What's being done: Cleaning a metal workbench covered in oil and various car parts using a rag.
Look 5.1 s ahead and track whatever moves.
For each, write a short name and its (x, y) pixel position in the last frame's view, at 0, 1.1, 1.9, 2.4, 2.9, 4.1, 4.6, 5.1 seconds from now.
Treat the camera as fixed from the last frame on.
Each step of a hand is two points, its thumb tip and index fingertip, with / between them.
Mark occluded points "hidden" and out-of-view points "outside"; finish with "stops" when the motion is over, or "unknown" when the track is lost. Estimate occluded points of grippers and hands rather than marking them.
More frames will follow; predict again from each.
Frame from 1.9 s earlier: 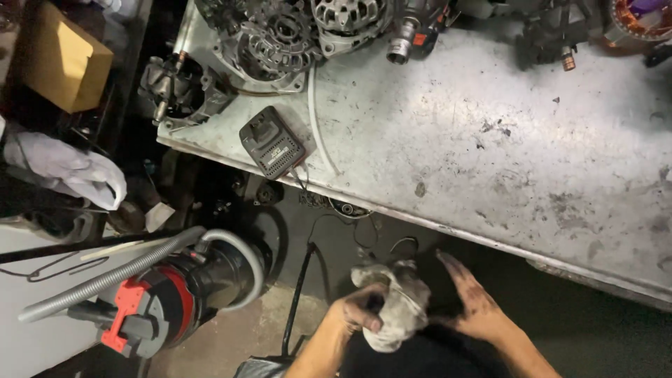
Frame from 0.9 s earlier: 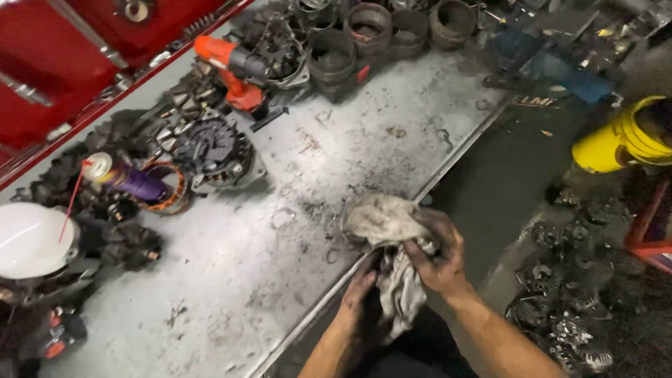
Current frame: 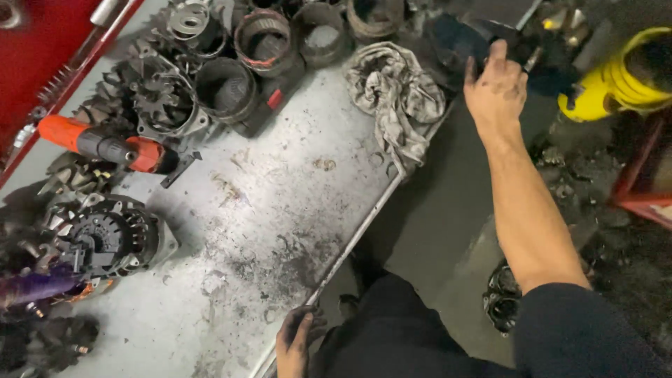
dirty grey-white rag: (396, 100) (396, 100) (396, 100) (383, 74) (380, 51) (334, 112) (344, 112) (344, 112)
left hand: (307, 318)/(312, 310) outside outside (325, 377)/(321, 371) (339, 280)/(334, 280) (348, 292)/(340, 285) unknown
right hand: (475, 59)/(501, 44) (392, 246)/(389, 244) (343, 258)/(335, 262) (375, 126)/(380, 106) (340, 46)/(342, 31) (286, 128)/(287, 106) outside outside

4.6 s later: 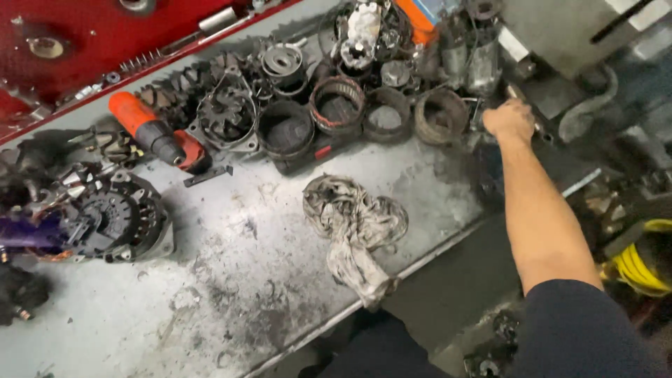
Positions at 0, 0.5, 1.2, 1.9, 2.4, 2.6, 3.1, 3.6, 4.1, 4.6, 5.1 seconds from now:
small metal bearing puller with T-handle: (478, 111) (480, 105) (299, 332) outside outside outside outside outside outside outside outside
right hand: (496, 110)/(516, 106) (471, 111)/(503, 115) (302, 299)/(309, 293) outside outside outside outside outside outside outside outside

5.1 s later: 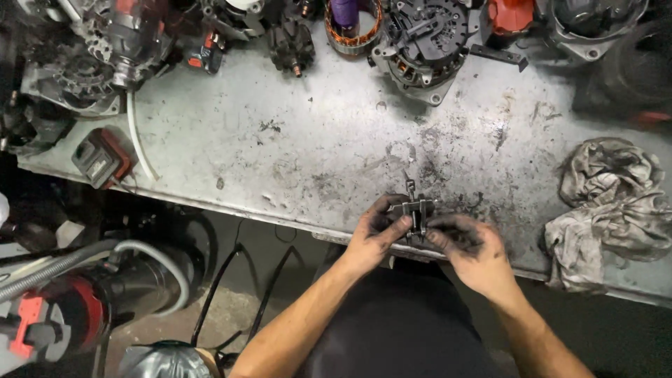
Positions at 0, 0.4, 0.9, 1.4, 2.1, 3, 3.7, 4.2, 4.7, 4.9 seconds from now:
small metal bearing puller with T-handle: (416, 212) (365, 220) (346, 210) (337, 200) (314, 193) (319, 207) (313, 222) (317, 231) (327, 237) (324, 222)
left hand: (409, 218)/(409, 199) (355, 217)/(361, 206) (333, 215)/(340, 207) (327, 203)/(333, 187) (306, 192)/(314, 178) (311, 207)/(312, 198) (302, 228)/(317, 220) (308, 235)/(320, 230) (311, 240)/(318, 240) (308, 226)/(316, 225)
right hand: (427, 236)/(430, 230) (381, 230)/(382, 238) (355, 228)/(367, 230) (340, 216)/(352, 216) (321, 220)/(324, 208) (327, 227)/(334, 227) (341, 183)/(334, 200) (357, 189)/(346, 200) (368, 198)/(371, 226) (375, 182)/(365, 203)

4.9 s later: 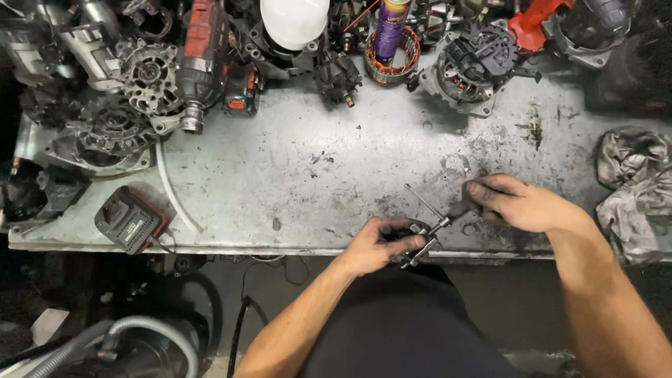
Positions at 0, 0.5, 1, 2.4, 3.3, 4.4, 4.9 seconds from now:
small metal bearing puller with T-handle: (426, 237) (430, 240) (431, 237) (410, 227) (414, 245) (403, 230) (403, 230)
left hand: (420, 243)/(421, 241) (426, 243)/(428, 238) (428, 240)/(433, 234) (411, 232)/(409, 206) (412, 253)/(410, 236) (412, 241)/(404, 222) (404, 234)/(395, 223)
right hand: (471, 191)/(458, 213) (482, 207)/(470, 212) (476, 184)/(484, 208) (428, 243)/(429, 234) (434, 247)/(436, 247) (423, 245)/(426, 237) (426, 249)/(429, 230)

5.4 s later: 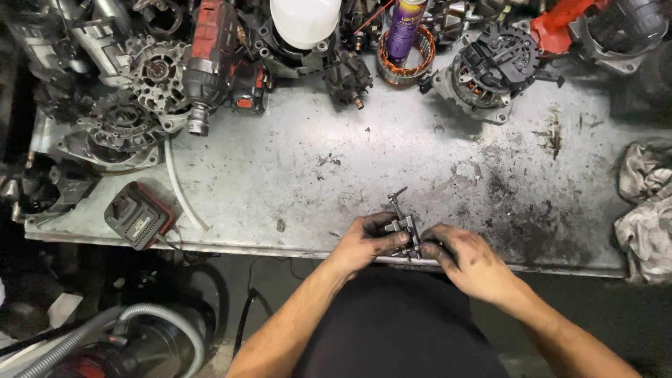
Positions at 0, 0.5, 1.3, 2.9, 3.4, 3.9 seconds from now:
left hand: (403, 236)/(397, 219) (408, 239)/(400, 225) (410, 256)/(413, 242) unknown
right hand: (429, 251)/(436, 235) (435, 253)/(432, 233) (445, 238)/(445, 218) unknown

